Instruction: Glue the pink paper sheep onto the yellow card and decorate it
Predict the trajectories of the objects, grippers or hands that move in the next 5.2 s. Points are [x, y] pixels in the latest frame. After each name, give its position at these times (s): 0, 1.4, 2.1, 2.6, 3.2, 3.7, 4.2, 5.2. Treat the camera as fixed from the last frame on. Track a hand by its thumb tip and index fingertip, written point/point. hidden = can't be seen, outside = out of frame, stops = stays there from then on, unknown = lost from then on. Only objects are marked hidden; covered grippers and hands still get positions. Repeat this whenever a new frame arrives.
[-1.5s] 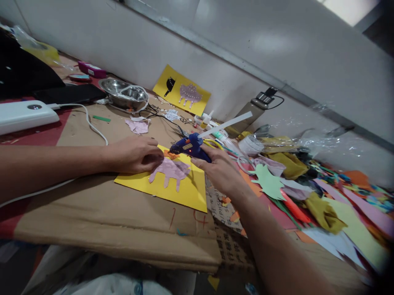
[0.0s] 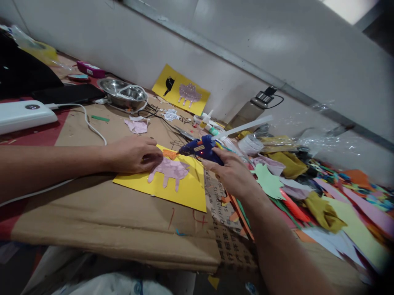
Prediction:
blue hot glue gun: hidden [202, 148] [217, 135] [209, 132] [205, 133] stops
left hand: [156, 162]/[159, 161] [156, 162]/[159, 161] [156, 162]/[160, 159] [156, 161]/[160, 159] [160, 152]/[164, 154] [169, 146]/[169, 146] [167, 144]/[164, 141] [169, 151]/[167, 145]

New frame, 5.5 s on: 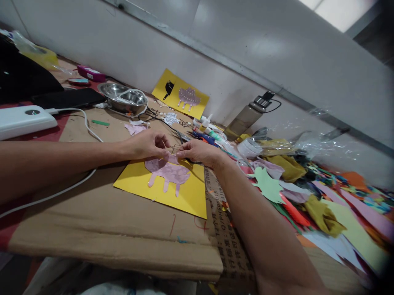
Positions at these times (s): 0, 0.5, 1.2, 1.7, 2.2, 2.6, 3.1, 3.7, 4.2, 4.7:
right hand: [174, 157]/[178, 161] [173, 158]/[177, 160] [173, 159]/[177, 161] [175, 162]/[176, 160] [176, 164]/[177, 160] [177, 156]/[181, 147] [174, 165]/[178, 153] [184, 167]/[179, 159] [184, 170]/[181, 161] [179, 171]/[172, 161]

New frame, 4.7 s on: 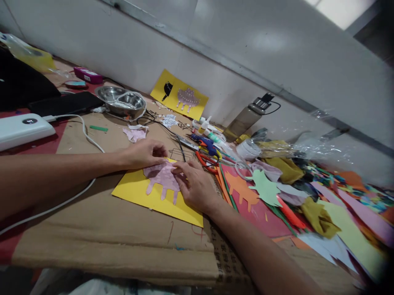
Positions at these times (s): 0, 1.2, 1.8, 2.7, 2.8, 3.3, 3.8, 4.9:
left hand: [167, 162]/[165, 160] [162, 165]/[164, 169] [162, 168]/[165, 170] [155, 154]/[164, 148] [154, 153]/[163, 147] [157, 154]/[163, 147] [155, 155]/[163, 150] [159, 146]/[164, 145]
right hand: [177, 177]/[170, 167] [184, 175]/[175, 160] [187, 177]/[176, 165] [168, 184]/[161, 166] [168, 184]/[161, 165] [166, 176]/[162, 157] [174, 177]/[168, 160] [155, 187]/[159, 156]

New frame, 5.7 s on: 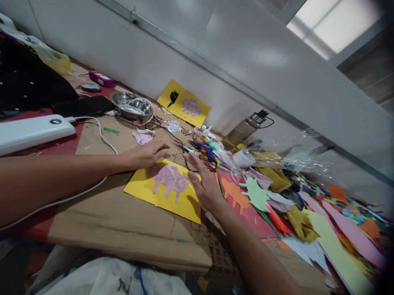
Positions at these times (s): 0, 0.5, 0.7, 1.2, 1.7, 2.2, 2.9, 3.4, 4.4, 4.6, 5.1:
small pink paper piece with orange back: [172, 168] [172, 168] [172, 168] [172, 168] [172, 168] [172, 168] [174, 171] [180, 164] hidden hidden hidden
left hand: [167, 151]/[169, 150] [164, 160]/[167, 153] [163, 160]/[167, 153] [161, 156]/[167, 152] [163, 155]/[167, 151] [160, 167]/[159, 157] [166, 158]/[165, 156] [170, 158]/[168, 162] [171, 163]/[172, 163] [171, 164]/[170, 166] [173, 166]/[174, 168]
right hand: [186, 173]/[187, 153] [178, 177]/[179, 160] [177, 180]/[175, 168] [168, 182]/[165, 164] [183, 165]/[182, 148] [182, 175]/[183, 163] [181, 181]/[179, 173] [204, 158]/[199, 159] [190, 170]/[189, 174] [189, 172]/[190, 175] [189, 174]/[191, 177]

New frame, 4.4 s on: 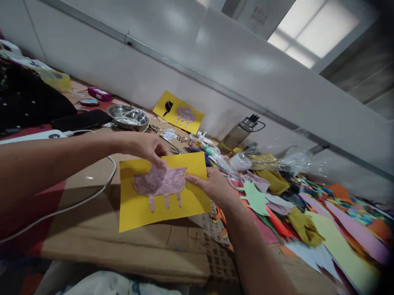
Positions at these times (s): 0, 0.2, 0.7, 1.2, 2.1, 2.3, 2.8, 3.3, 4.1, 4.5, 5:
yellow card with pink paper sheep: [163, 188] [163, 187] [164, 190] [176, 171] [173, 167] [171, 169] [170, 176] [171, 183] [172, 183] [171, 179] [168, 151]
small pink paper piece with orange back: hidden hidden hidden [177, 153] [175, 152] [174, 153] [176, 160] [180, 166] [179, 165] [179, 162] [169, 136]
left hand: [165, 171]/[167, 170] [165, 172]/[164, 173] [168, 173]/[169, 175] [159, 139]/[164, 145] [163, 158]/[164, 155] [163, 159]/[164, 156] [161, 163]/[163, 161] [164, 166]/[167, 169] [163, 166]/[163, 169] [161, 166]/[163, 166] [157, 148]/[158, 143]
right hand: [184, 177]/[185, 181] [183, 178]/[185, 182] [183, 181]/[186, 183] [196, 169]/[194, 168] [204, 163]/[201, 167] [206, 161]/[203, 161] [199, 163]/[206, 154] [179, 166]/[191, 175] [176, 164]/[189, 171] [179, 163]/[190, 172] [199, 146]/[195, 147]

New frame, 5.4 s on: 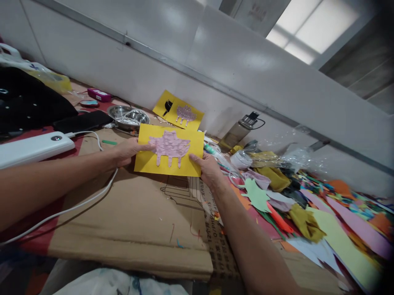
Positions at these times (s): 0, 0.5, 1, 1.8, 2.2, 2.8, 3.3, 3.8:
yellow card with pink paper sheep: [170, 150] [170, 150] [167, 169] [167, 172] [166, 174] [169, 181] [171, 161] [171, 177]
small pink paper piece with orange back: [170, 135] [170, 136] [171, 153] [173, 156] [173, 159] [179, 164] [173, 145] [167, 158]
left hand: [158, 148]/[159, 144] [157, 149]/[160, 142] [159, 157]/[160, 152] [159, 157]/[159, 153] [161, 160]/[162, 157] [164, 164]/[166, 162] [159, 152]/[163, 146] [157, 142]/[163, 148]
right hand: [188, 155]/[188, 152] [189, 157]/[188, 154] [189, 158]/[193, 152] [189, 164]/[192, 161] [186, 164]/[187, 155] [183, 173]/[182, 167] [191, 158]/[189, 152] [188, 169]/[186, 163]

